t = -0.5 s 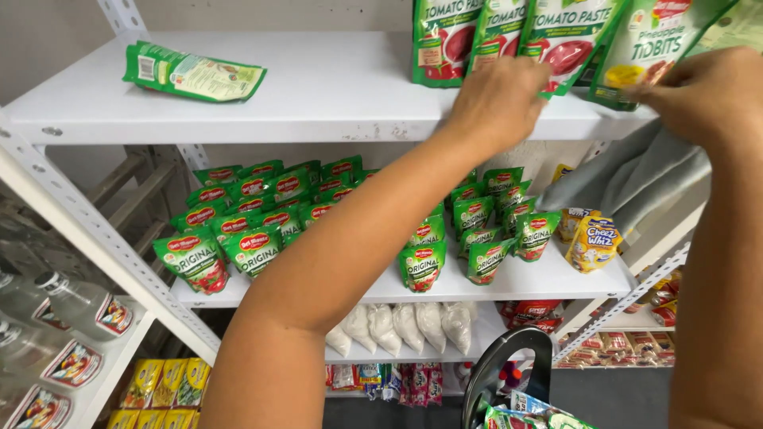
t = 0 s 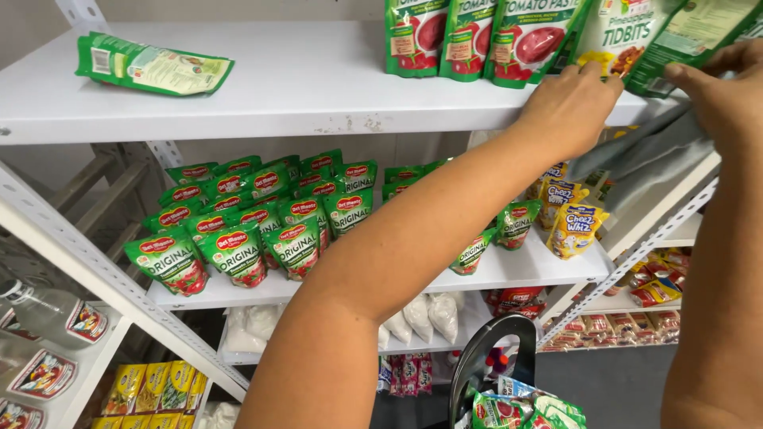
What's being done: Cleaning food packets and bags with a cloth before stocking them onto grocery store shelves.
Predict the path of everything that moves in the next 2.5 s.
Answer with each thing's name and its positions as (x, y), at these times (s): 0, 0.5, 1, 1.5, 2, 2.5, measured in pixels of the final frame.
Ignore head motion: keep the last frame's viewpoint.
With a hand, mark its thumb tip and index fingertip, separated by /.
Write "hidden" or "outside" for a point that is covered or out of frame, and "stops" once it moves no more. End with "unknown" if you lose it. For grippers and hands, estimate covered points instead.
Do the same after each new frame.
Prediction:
grey-blue cleaning cloth: (644, 161) (604, 173) (647, 158) (688, 161) (689, 162) (704, 226)
green pineapple tidbits pouch: (620, 38) (618, 41) (615, 45) (610, 50) (605, 52) (614, 51)
green pineapple tidbits pouch: (691, 36) (687, 37) (689, 55) stops
left hand: (589, 114)/(602, 92) (578, 112)/(608, 79) (586, 119)/(614, 83) (612, 128)/(648, 95) (614, 124)/(645, 93) (613, 265)/(661, 226)
right hand: (679, 64)/(715, 60) (656, 81)/(669, 90) (753, 58)/outside outside (755, 61)/outside outside

